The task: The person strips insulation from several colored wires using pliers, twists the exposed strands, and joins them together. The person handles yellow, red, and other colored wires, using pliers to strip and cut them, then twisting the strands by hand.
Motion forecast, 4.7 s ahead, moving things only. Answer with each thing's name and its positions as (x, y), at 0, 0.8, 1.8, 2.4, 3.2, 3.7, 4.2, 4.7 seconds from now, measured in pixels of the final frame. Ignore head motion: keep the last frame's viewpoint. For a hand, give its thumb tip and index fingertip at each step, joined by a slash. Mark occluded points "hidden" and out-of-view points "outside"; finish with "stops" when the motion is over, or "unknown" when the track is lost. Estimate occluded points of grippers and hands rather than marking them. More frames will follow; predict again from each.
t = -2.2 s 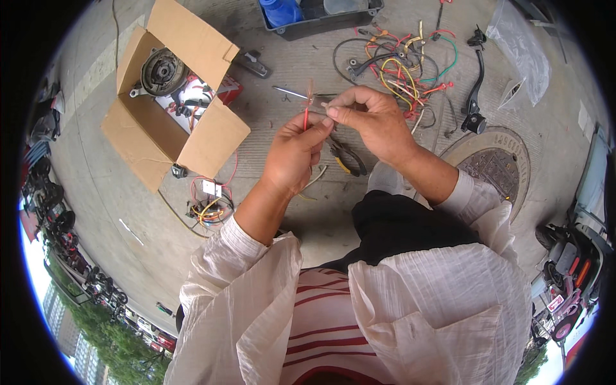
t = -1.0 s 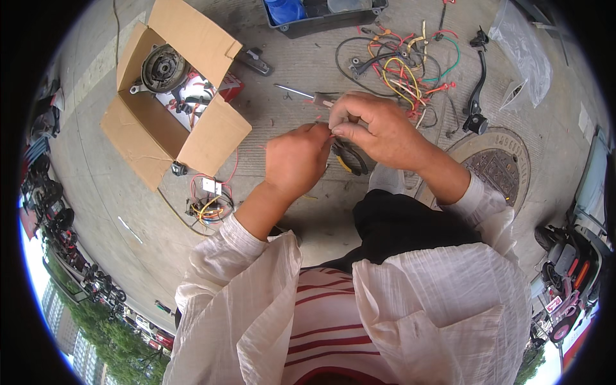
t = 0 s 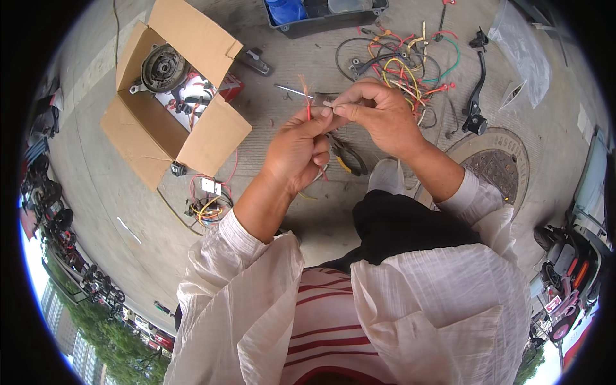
short red wire with bare copper strands: (309, 113) (312, 113) (328, 142) (262, 117) (312, 114) (318, 135) (333, 147) (263, 146)
left hand: (325, 109)/(330, 114) (331, 119)/(331, 126) (318, 143)/(318, 141) (276, 112)/(281, 117) (332, 119)/(330, 124) (300, 134)/(308, 127) (316, 151)/(322, 143) (265, 147)/(262, 146)
right hand: (340, 110)/(337, 105) (342, 115)/(342, 108) (337, 130)/(338, 129) (355, 112)/(356, 111) (345, 100)/(339, 99) (344, 126)/(344, 126) (339, 137)/(339, 137) (388, 91)/(389, 92)

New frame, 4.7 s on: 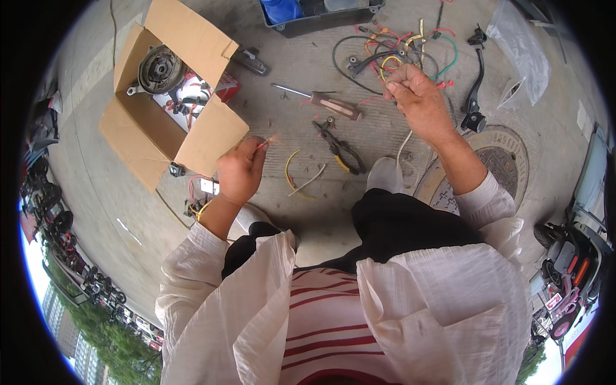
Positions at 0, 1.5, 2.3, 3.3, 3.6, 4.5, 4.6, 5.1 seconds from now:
short red wire with bare copper strands: (262, 145) (295, 113) (316, 125) (324, 144) (327, 146) (304, 114) (304, 115) (313, 123)
left hand: (264, 146)/(261, 145) (314, 113)/(319, 118) (310, 129)/(311, 122) (324, 148)/(320, 143) (326, 151)/(324, 145) (320, 113)/(327, 118) (322, 117)/(327, 124) (312, 126)/(306, 124)
right hand: (387, 90)/(387, 91) (367, 75)/(356, 77) (340, 121)/(337, 110) (340, 136)/(340, 130) (339, 132)/(338, 129) (336, 113)/(337, 105) (336, 113)/(337, 105) (341, 119)/(339, 112)

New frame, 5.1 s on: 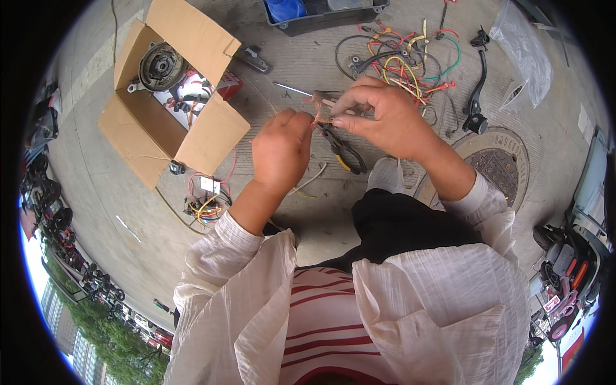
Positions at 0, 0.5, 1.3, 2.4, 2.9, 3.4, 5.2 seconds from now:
short red wire with bare copper strands: (314, 123) (323, 139) (308, 112) (320, 127) (294, 136) (308, 105) (247, 115)
left hand: (312, 126)/(307, 123) (325, 142)/(322, 136) (325, 106)/(334, 109) (324, 133)/(320, 126) (300, 138)/(294, 135) (323, 97)/(330, 103) (262, 109)/(267, 115)
right hand: (341, 119)/(340, 111) (332, 127)/(329, 125) (342, 108)/(340, 102) (340, 121)/(339, 111) (366, 93)/(365, 92) (339, 105)/(338, 100) (393, 77)/(390, 72)

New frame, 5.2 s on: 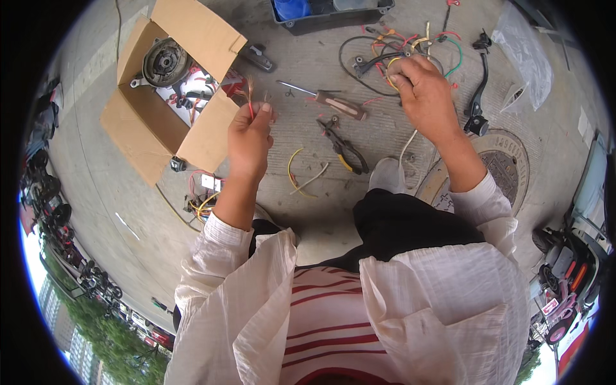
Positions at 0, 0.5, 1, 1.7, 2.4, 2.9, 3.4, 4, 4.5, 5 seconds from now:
short red wire with bare copper strands: (251, 112) (313, 107) (327, 125) (303, 112) (303, 113) (305, 118) (324, 125) (318, 123) (320, 135) (271, 129)
left hand: (267, 107)/(271, 113) (332, 111)/(334, 118) (324, 122)/(323, 117) (320, 106)/(328, 112) (322, 112)/(326, 118) (324, 119)/(327, 127) (320, 127)/(318, 120) (321, 124)/(318, 120) (329, 130)/(329, 126) (285, 124)/(282, 129)
right hand: (397, 77)/(395, 72) (351, 110)/(352, 102) (347, 122)/(346, 123) (342, 120)/(344, 113) (353, 104)/(351, 85) (350, 102)/(348, 81) (338, 116)/(334, 111) (338, 115)/(336, 113) (334, 127)/(334, 125) (393, 78)/(394, 78)

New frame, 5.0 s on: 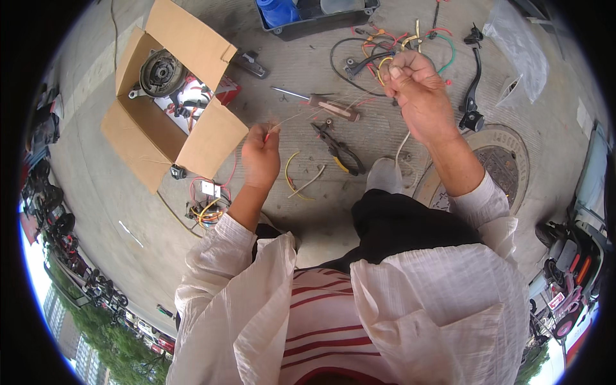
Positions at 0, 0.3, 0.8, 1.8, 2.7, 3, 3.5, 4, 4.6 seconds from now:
short red wire with bare copper strands: (269, 133) (290, 105) (314, 104) (316, 129) (298, 128) (299, 122) (309, 133) (314, 132) (284, 120)
left hand: (282, 128)/(280, 132) (301, 99)/(307, 106) (327, 111)/(325, 113) (309, 133)/(309, 128) (300, 131)/(296, 128) (298, 126)/(294, 122) (301, 139)/(303, 136) (305, 141)/(308, 136) (294, 113)/(299, 119)
right hand: (384, 79)/(385, 78) (352, 98)/(351, 98) (349, 90)/(340, 97) (349, 89)/(335, 91) (372, 68)/(364, 73) (350, 81)/(342, 101) (360, 83)/(349, 89) (345, 99)/(335, 110) (349, 110)/(349, 106)

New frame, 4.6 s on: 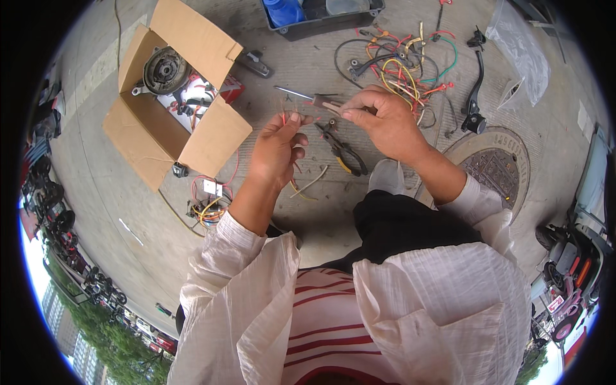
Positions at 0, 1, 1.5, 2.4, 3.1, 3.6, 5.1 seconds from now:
short red wire with bare copper strands: (284, 121) (319, 132) (317, 134) (315, 120) (327, 128) (328, 134) (326, 127)
left hand: (294, 114)/(299, 120) (312, 133)/(311, 128) (319, 138)/(313, 133) (329, 122)/(329, 129) (328, 132)/(322, 129) (323, 136)/(317, 134) (328, 134)/(323, 129)
right hand: (349, 111)/(349, 107) (338, 128)/(341, 124) (350, 106)/(350, 104) (344, 115)/(343, 108) (337, 121)/(335, 116) (351, 112)/(351, 112) (338, 117)/(333, 115)

